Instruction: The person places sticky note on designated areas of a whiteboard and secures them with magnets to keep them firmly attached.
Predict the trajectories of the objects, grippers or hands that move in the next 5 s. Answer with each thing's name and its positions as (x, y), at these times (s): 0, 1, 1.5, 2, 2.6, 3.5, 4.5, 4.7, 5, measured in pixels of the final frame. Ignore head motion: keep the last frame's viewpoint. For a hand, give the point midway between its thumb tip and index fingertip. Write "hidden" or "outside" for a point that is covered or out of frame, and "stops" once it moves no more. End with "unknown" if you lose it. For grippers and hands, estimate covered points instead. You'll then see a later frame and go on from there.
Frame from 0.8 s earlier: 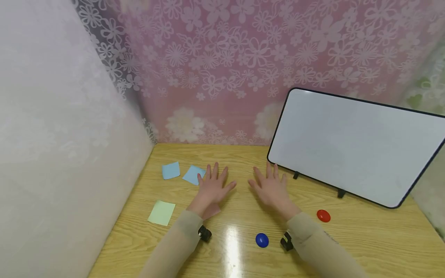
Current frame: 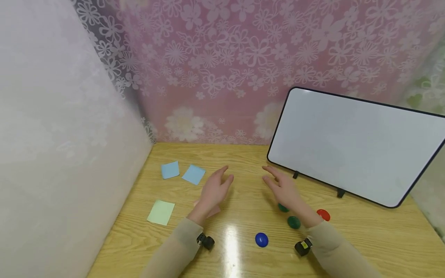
black-framed whiteboard: (355, 143) (355, 143) (355, 143) (355, 143) (353, 141) (340, 140) (300, 139) (294, 140) (287, 139)
left hand: (235, 170) (229, 169) (227, 170) (225, 171) (225, 172) (228, 169) (230, 144) (230, 143) (227, 144)
right hand: (267, 171) (354, 156) (405, 161) (432, 173) (422, 173) (406, 171) (365, 158) (357, 156) (350, 154)

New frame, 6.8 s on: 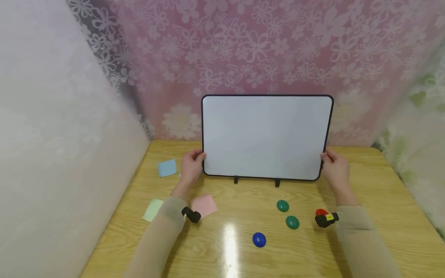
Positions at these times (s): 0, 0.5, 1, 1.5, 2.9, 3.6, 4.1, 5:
left hand: (210, 152) (210, 154) (207, 173) (204, 192) (200, 203) stops
right hand: (327, 149) (327, 152) (328, 165) (319, 196) (322, 215) stops

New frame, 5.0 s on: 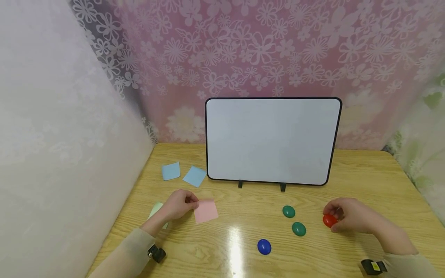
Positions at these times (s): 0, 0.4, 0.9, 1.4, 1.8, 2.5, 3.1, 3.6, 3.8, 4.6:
pink sticky note: (206, 211) (205, 210) (200, 210) (196, 210) (202, 207) (210, 202) (214, 197) (219, 193) (221, 192) (231, 188)
red round magnet: (330, 221) (330, 221) (331, 219) (328, 215) (325, 213) (317, 206) (311, 199) (308, 195) (306, 194) (294, 187)
left hand: (203, 204) (203, 202) (201, 199) (200, 195) (203, 194) (208, 190) (212, 186) (216, 183) (219, 181) (229, 176)
right hand: (332, 220) (332, 221) (332, 219) (329, 216) (326, 214) (318, 208) (312, 199) (310, 196) (307, 195) (296, 189)

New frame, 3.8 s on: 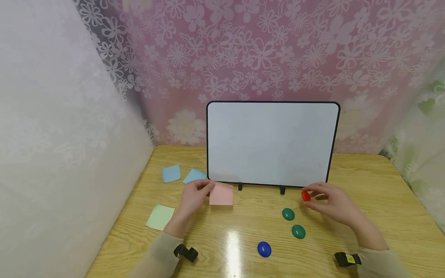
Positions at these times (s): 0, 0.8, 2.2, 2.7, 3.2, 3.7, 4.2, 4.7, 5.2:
pink sticky note: (221, 194) (231, 190) (238, 169) (238, 156) (238, 147) (238, 138) (237, 129) (236, 128) (234, 126)
red round magnet: (305, 196) (293, 189) (269, 170) (259, 157) (250, 145) (243, 132) (240, 123) (236, 119) (234, 117)
left hand: (219, 183) (229, 178) (236, 158) (235, 146) (235, 137) (236, 128) (233, 120) (233, 117) (231, 115)
right hand: (306, 197) (295, 191) (272, 172) (262, 160) (253, 146) (247, 132) (244, 123) (240, 119) (238, 117)

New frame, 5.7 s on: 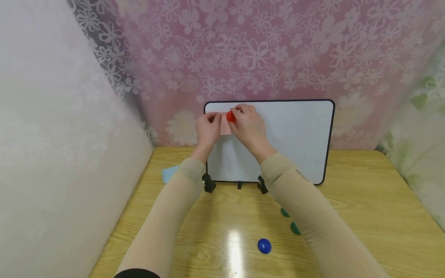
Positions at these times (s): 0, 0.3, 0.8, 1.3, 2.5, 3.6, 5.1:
left hand: (226, 114) (226, 114) (225, 114) (224, 114) (220, 119) (234, 155) (240, 189)
right hand: (235, 116) (233, 116) (232, 115) (231, 116) (238, 117) (249, 154) (264, 192)

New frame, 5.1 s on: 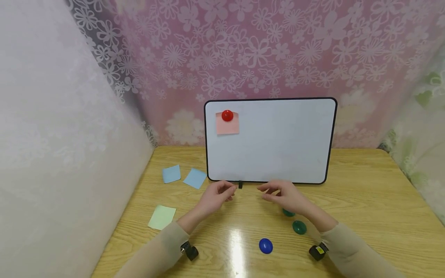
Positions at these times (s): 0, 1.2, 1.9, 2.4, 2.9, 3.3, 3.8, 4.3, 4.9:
left hand: (240, 188) (210, 193) (183, 194) (167, 208) (164, 215) stops
right hand: (265, 192) (289, 205) (299, 217) (302, 227) (301, 231) stops

